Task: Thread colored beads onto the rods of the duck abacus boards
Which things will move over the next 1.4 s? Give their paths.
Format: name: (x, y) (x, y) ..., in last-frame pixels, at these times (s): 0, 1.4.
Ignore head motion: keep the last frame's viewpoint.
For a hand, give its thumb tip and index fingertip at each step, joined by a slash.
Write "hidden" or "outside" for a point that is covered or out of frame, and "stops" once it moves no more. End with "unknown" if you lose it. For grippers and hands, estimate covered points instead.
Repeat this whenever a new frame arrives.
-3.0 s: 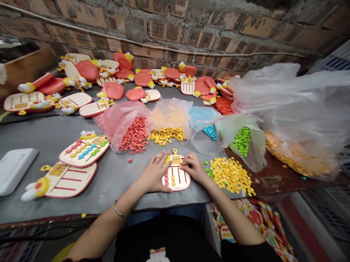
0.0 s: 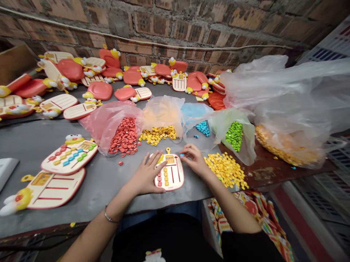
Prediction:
blue bead: (182, 156) (173, 179)
left hand: (165, 192)/(168, 162) (166, 191)/(174, 175)
right hand: (181, 156)/(180, 154) (198, 138)/(195, 136)

